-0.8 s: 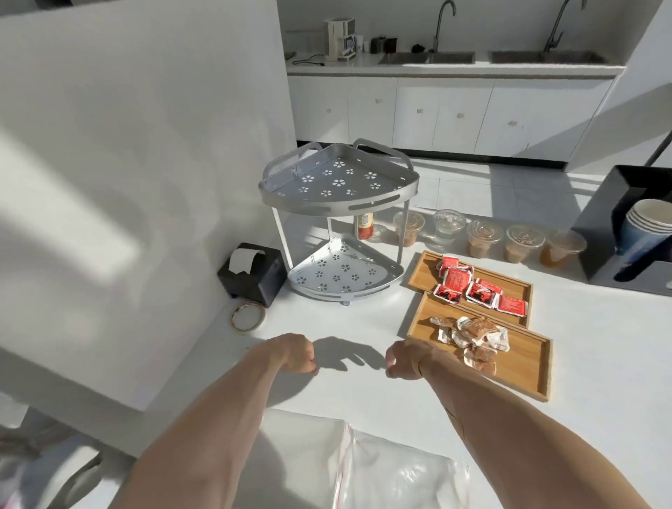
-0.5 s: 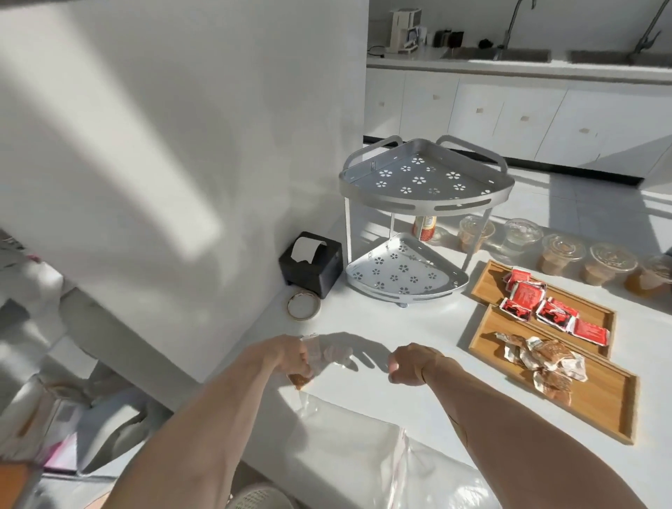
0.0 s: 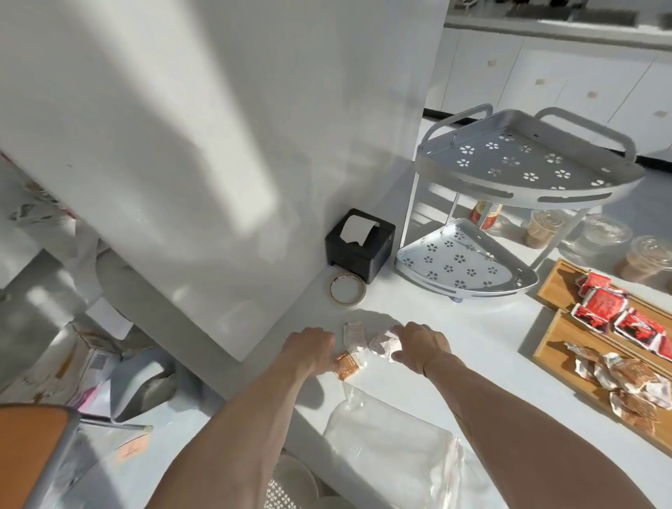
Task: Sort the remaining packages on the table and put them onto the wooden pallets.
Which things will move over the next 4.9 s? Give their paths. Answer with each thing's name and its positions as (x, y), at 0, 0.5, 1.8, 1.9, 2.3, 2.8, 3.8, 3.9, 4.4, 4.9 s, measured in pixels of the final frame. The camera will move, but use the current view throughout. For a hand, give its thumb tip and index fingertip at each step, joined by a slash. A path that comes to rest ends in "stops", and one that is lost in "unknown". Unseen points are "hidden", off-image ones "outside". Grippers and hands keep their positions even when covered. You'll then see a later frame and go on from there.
brown and white snack packets: (351, 353) (353, 351) (354, 341) (354, 340) (387, 345) (525, 390) outside outside stops
white snack packets: (384, 344) (380, 344) (430, 389) (432, 391) (470, 403) (611, 458) outside outside outside outside
left hand: (343, 364)/(329, 348) (351, 363)/(340, 354) (346, 327)/(360, 324) (343, 326)/(354, 322) (378, 337)/(386, 332) (513, 377)/(523, 381) (665, 396)/(668, 388) (663, 390)/outside (671, 393)/(670, 382) (671, 393)/(668, 366)
right hand: (396, 352)/(392, 331) (384, 340)/(387, 331) (424, 376)/(433, 375) (427, 378)/(437, 378) (475, 396)/(478, 392) (619, 444)/(622, 446) outside outside outside outside

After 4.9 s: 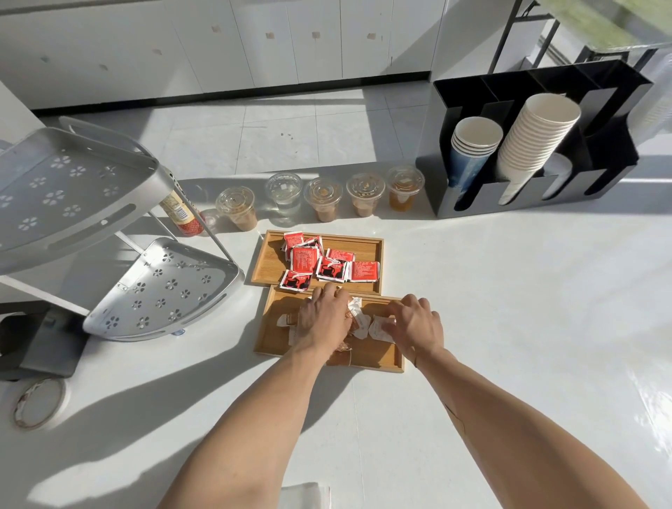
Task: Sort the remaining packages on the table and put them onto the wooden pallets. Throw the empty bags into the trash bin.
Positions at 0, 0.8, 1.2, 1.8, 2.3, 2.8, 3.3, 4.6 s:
clear zip bag: (303, 497) (303, 497) (303, 497) (303, 497) (290, 496) (217, 485) outside outside
left hand: (351, 318)/(345, 295) (258, 389)/(250, 364) (156, 485)/(158, 446) outside/(129, 493) outside outside outside outside
right hand: (385, 317)/(389, 305) (335, 373)/(344, 349) (265, 444)/(268, 409) outside/(261, 484) (260, 500)/(255, 500) (168, 500)/(169, 500) outside outside

